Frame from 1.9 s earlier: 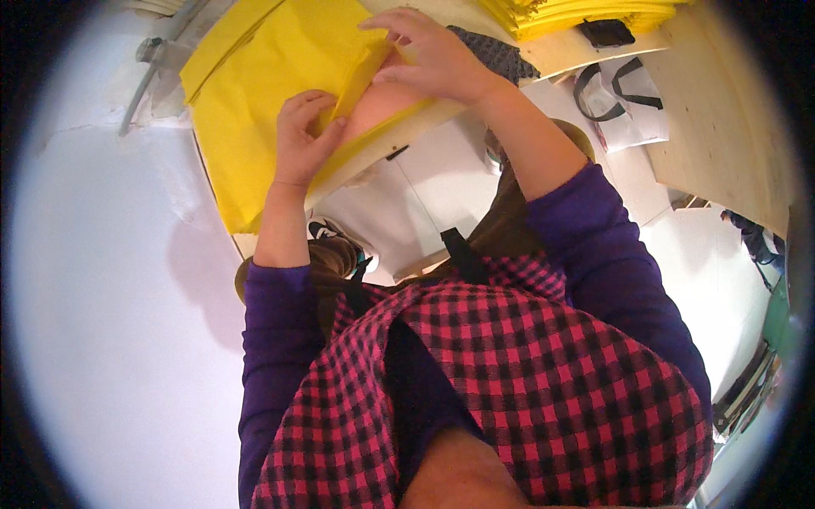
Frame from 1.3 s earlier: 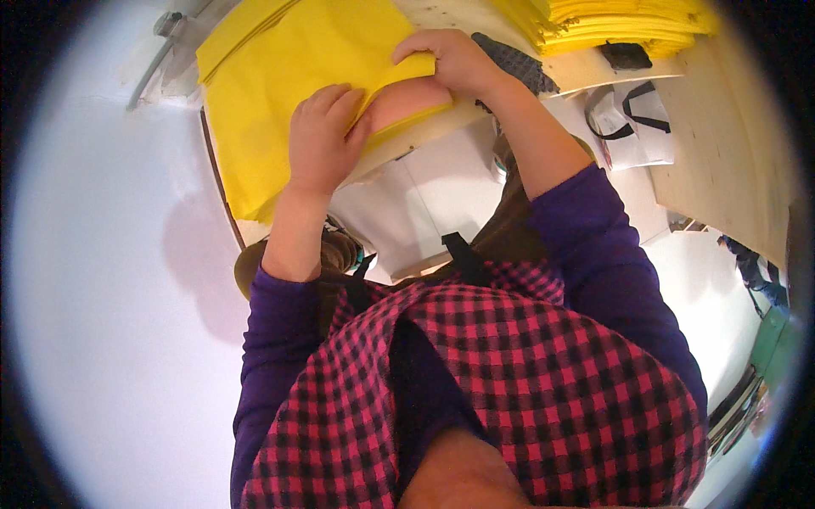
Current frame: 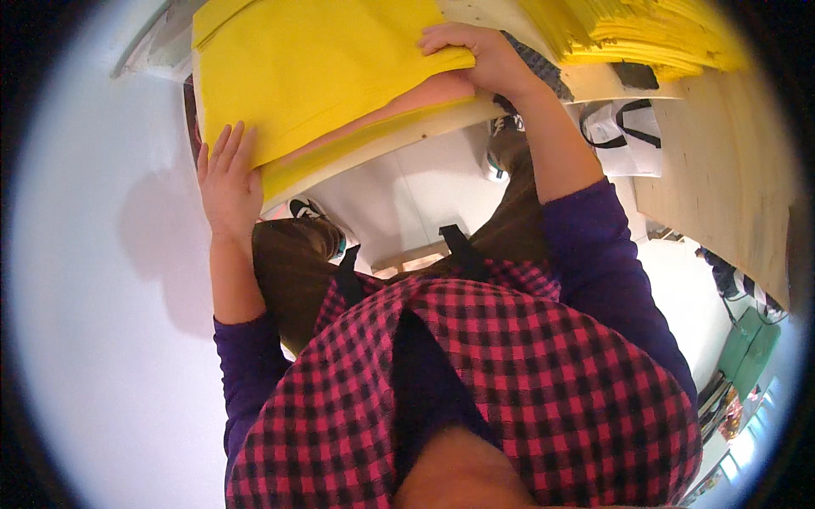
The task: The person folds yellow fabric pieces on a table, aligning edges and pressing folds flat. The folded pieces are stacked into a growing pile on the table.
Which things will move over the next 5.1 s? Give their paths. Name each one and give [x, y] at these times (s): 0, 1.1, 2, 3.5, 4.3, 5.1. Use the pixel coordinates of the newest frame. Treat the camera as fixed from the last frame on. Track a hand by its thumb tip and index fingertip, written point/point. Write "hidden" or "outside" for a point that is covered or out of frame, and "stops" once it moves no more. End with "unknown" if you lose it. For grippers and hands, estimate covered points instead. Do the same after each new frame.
yellow fabric sheets with pink insert: [316, 69] [323, 43] [321, 39] [325, 31] stops
dark gray patterned cloth: [540, 66] [540, 66] [540, 66] [509, 62] [546, 72] [546, 72]
left hand: [246, 164]/[252, 125] [393, 68]/[383, 69] [401, 72]/[386, 71] [393, 68]/[377, 78] stops
right hand: [445, 68]/[429, 48] [464, 96]/[461, 75] [448, 69]/[446, 62] [503, 59]/[507, 55] [438, 62]/[440, 61] [451, 67]/[450, 66]

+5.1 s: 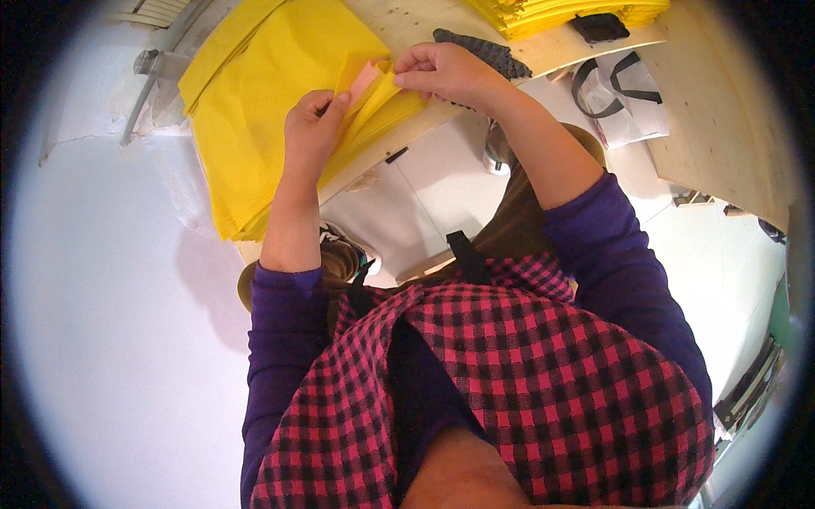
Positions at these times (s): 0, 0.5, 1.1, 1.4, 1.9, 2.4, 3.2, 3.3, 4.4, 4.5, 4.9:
yellow fabric sheets with pink insert: [275, 84] [276, 82] [277, 83] [277, 84] [278, 84] [275, 86] [274, 112] [273, 113] [272, 109] [272, 109] [268, 101]
left hand: [346, 97]/[343, 106] [344, 96]/[341, 110] [345, 102]/[343, 106] [345, 101]/[343, 106] [349, 102]/[343, 106] [350, 110]/[344, 101] [238, 216]/[233, 191] [233, 218]/[227, 197] [221, 195]/[220, 183] [219, 192]/[219, 179] [212, 191]/[215, 177]
right hand: [394, 82]/[398, 79] [386, 74]/[388, 44] [374, 65]/[379, 50] [403, 102]/[400, 89] [384, 85]/[384, 73] [376, 80]/[351, 39] [370, 71]/[367, 61] [372, 71]/[369, 61] [370, 44]/[370, 33] [370, 41]/[372, 32] [364, 21]/[364, 19]

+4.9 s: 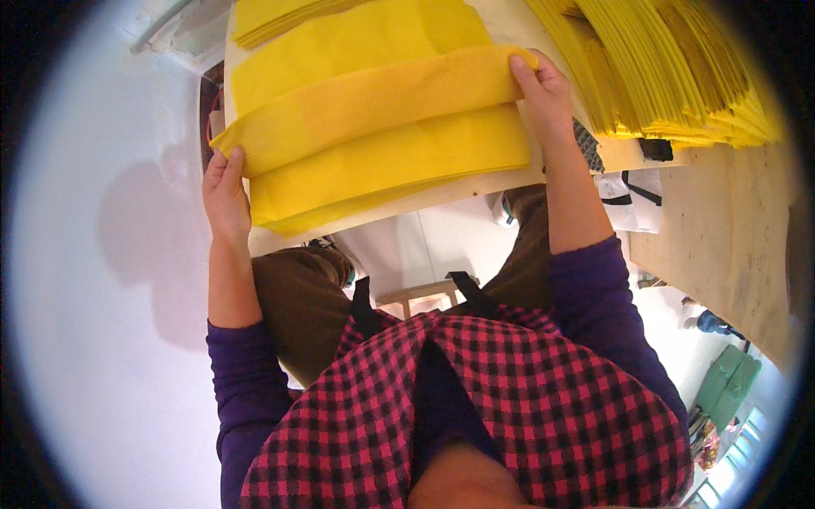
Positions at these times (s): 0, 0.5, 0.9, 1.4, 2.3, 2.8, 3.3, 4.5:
left hand: [235, 149]/[243, 133] [233, 148]/[242, 141] [231, 150]/[240, 138] [246, 149]/[254, 147] [256, 142]/[247, 141] [261, 142]/[254, 144] [444, 115]/[428, 74] [299, 126]/[272, 98]
right hand: [510, 57]/[503, 52] [489, 56]/[494, 57] [493, 60]/[494, 62] [489, 66]/[492, 64] [386, 83]/[407, 31] [448, 97]/[473, 57] [445, 97]/[471, 55] [419, 101]/[449, 56]

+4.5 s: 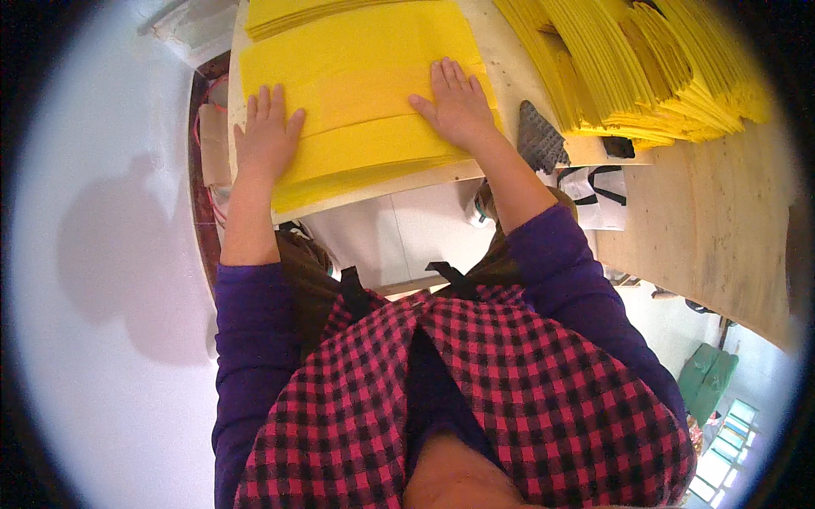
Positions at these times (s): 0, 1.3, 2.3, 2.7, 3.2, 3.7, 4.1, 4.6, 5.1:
yellow fabric sheets with pink insert: [357, 69] [370, 67] [366, 61] [370, 63] [378, 74] [372, 71] [374, 69] [379, 91] [377, 99]
left hand: [300, 114]/[277, 86] [318, 117]/[282, 93] [299, 123]/[299, 119] [253, 117]/[263, 111] [255, 83]/[262, 82] [261, 74]/[262, 66] [260, 75]/[257, 60] [252, 88]/[257, 82] [218, 73]/[227, 62]
right hand: [411, 98]/[439, 63] [470, 97]/[492, 71] [473, 69]/[470, 73] [483, 81]/[479, 80] [476, 56]/[469, 62] [468, 43]/[471, 44] [471, 37]/[473, 36] [483, 61]/[480, 56] [480, 71]/[482, 70]

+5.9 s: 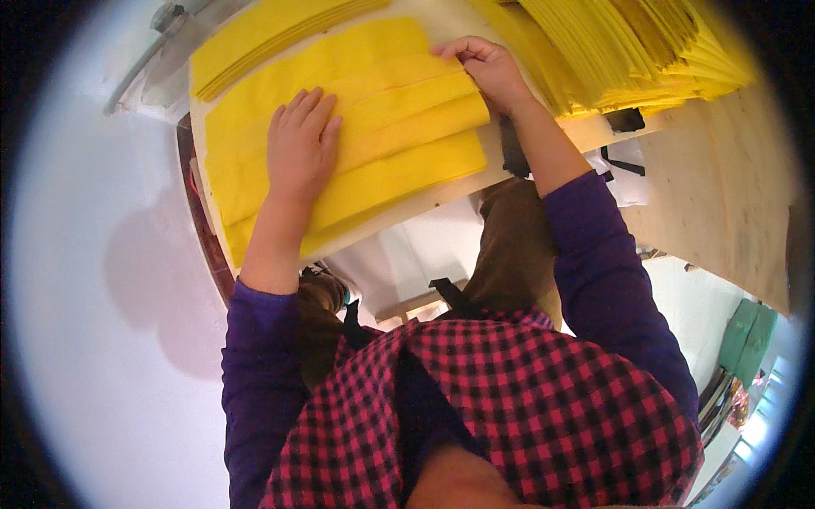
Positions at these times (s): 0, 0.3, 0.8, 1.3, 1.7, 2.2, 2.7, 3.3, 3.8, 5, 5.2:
yellow fabric sheets with pink insert: [350, 115] [351, 112] [346, 122] [339, 127] [340, 125] [344, 126] [346, 129] [346, 129] [337, 123] [252, 1] outside
left hand: [336, 118]/[330, 97] [335, 120]/[330, 99] [338, 120]/[335, 97] [342, 115]/[337, 93] [319, 116]/[303, 94] [298, 133]/[264, 111] [299, 132]/[263, 113] [300, 129]/[271, 110] [238, 153]/[230, 137] [131, 81]/[128, 77] [148, 61]/[147, 53]
right hand: [460, 63]/[443, 56] [480, 34]/[462, 30] [469, 30]/[454, 29] [327, 94]/[348, 63] [345, 95]/[356, 62] [291, 129]/[305, 82] [370, 100]/[408, 59] [386, 98]/[421, 59] [427, 81]/[433, 52] outside outside

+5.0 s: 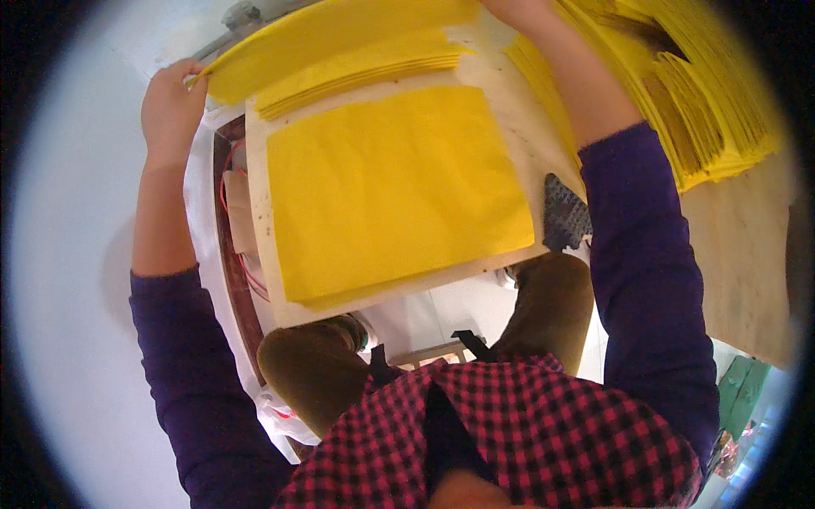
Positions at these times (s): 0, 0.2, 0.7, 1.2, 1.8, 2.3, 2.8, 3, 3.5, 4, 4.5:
yellow fabric sheets with pink insert: [341, 33] [307, 3] [353, 53] [357, 50] [357, 54] [289, 124] stops
left hand: [200, 75]/[197, 69] [217, 59]/[217, 50] [254, 113]/[259, 102] [231, 96]/[235, 89] [246, 89]/[242, 89] [223, 158]/[214, 136] [288, 238]/[294, 223] [289, 208]/[291, 195] [285, 183]/[287, 173] [284, 200]/[286, 188] [278, 218]/[282, 206]
right hand: outside outside [444, 57]/[434, 51] [466, 18]/[455, 17] [460, 17]/[436, 24] [500, 73]/[489, 63] [483, 176]/[477, 168] [462, 157]/[462, 149] [457, 131]/[461, 118] [472, 140]/[473, 129] [481, 155]/[480, 140]

